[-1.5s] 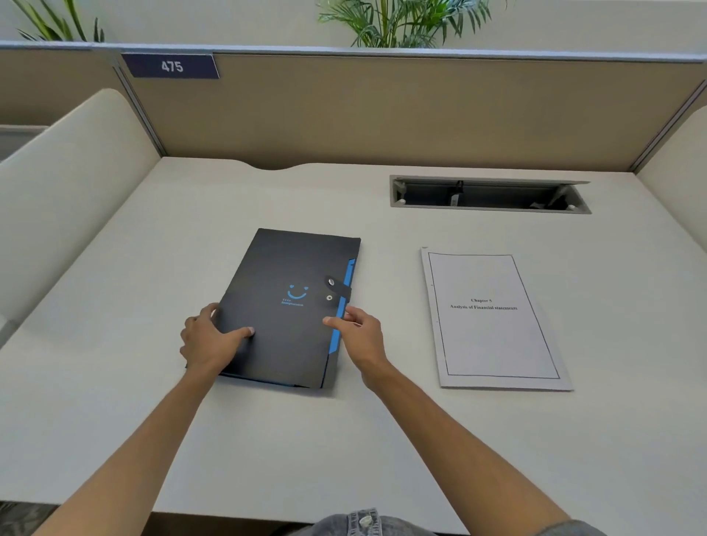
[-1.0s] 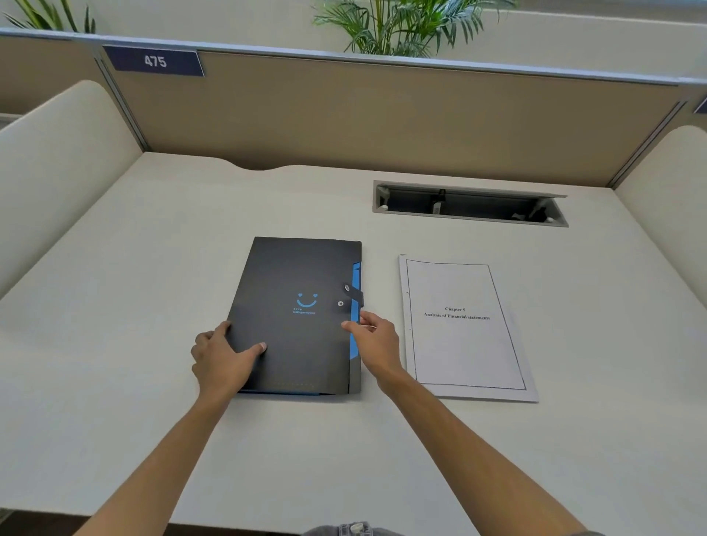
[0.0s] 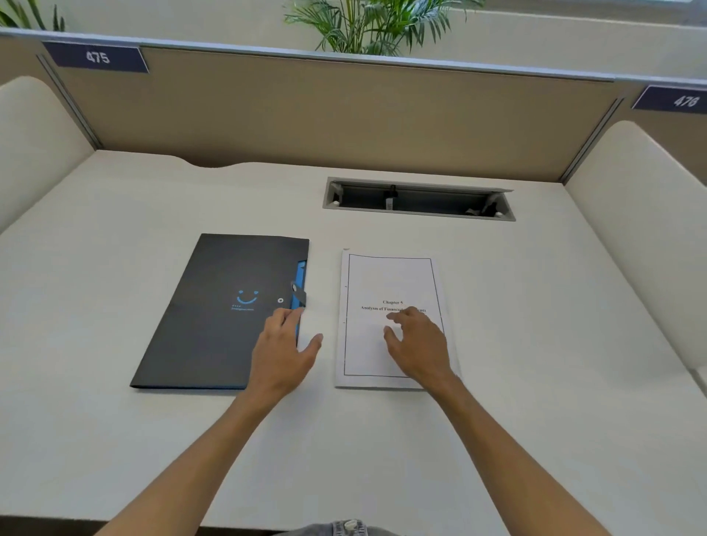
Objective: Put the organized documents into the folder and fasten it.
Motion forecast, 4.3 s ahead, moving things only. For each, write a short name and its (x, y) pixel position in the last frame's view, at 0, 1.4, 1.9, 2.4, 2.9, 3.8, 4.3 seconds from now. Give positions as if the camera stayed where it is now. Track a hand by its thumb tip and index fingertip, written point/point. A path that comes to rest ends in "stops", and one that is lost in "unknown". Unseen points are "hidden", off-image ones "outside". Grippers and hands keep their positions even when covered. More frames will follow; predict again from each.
white printed document stack: (393, 317) (397, 316) (396, 301) (388, 300) (376, 296) (368, 307) (353, 311)
left hand: (318, 333)/(301, 307) (356, 336)/(353, 321) (351, 331)/(342, 311) (341, 329)/(333, 307) (304, 298)/(299, 297) (266, 308)/(260, 312) (274, 299)/(270, 309)
right hand: (388, 326)/(389, 315) (396, 337)/(390, 330) (438, 314)/(451, 317) (418, 324)/(418, 323) (410, 319)/(407, 319) (402, 327)/(401, 325) (389, 322)/(387, 320)

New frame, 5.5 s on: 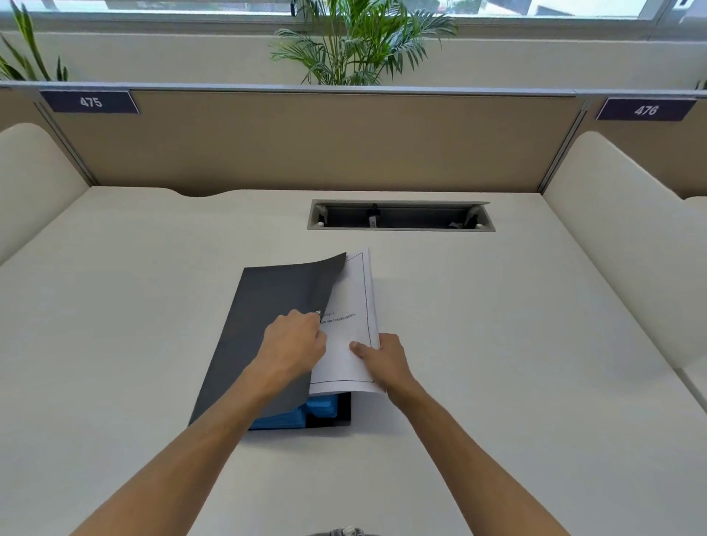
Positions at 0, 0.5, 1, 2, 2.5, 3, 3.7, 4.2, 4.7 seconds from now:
black folder with blue smiley: (277, 340) (295, 341) (300, 345) stops
left hand: (314, 322)/(310, 328) (340, 327)/(336, 320) (349, 341)/(346, 327) (363, 358)/(336, 352) (346, 363)/(333, 333) (348, 362)/(335, 330) (346, 360)/(336, 330) (331, 360)/(324, 330) (279, 349)/(236, 346)
right hand: (351, 342)/(354, 339) (336, 362)/(344, 369) (330, 365)/(334, 371) (366, 322)/(376, 322) (354, 342)/(349, 330) (352, 355)/(349, 336) (347, 348)/(347, 338) (349, 347)/(345, 337) (363, 357)/(377, 348)

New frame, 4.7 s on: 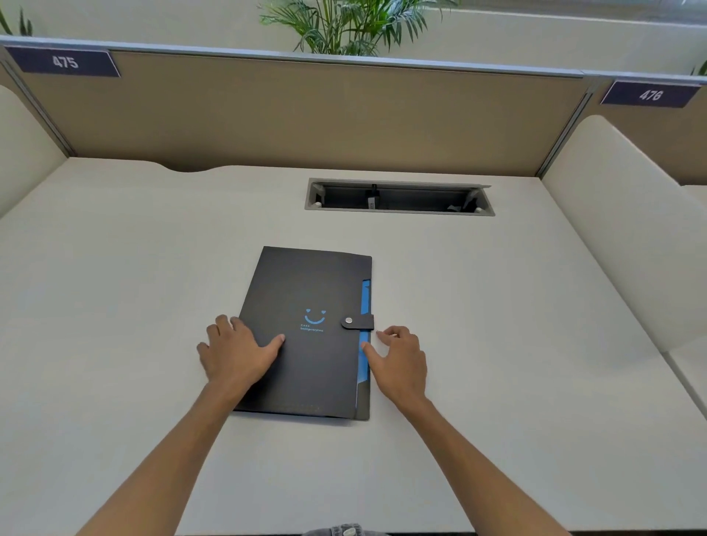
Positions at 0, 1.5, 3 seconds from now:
black folder with blue smiley: (305, 329) (272, 272) (253, 206)
left hand: (280, 332)/(235, 329) (232, 286)/(213, 271) (219, 216)/(208, 216)
right hand: (365, 340)/(379, 331) (320, 285)/(324, 269) (281, 219)/(292, 208)

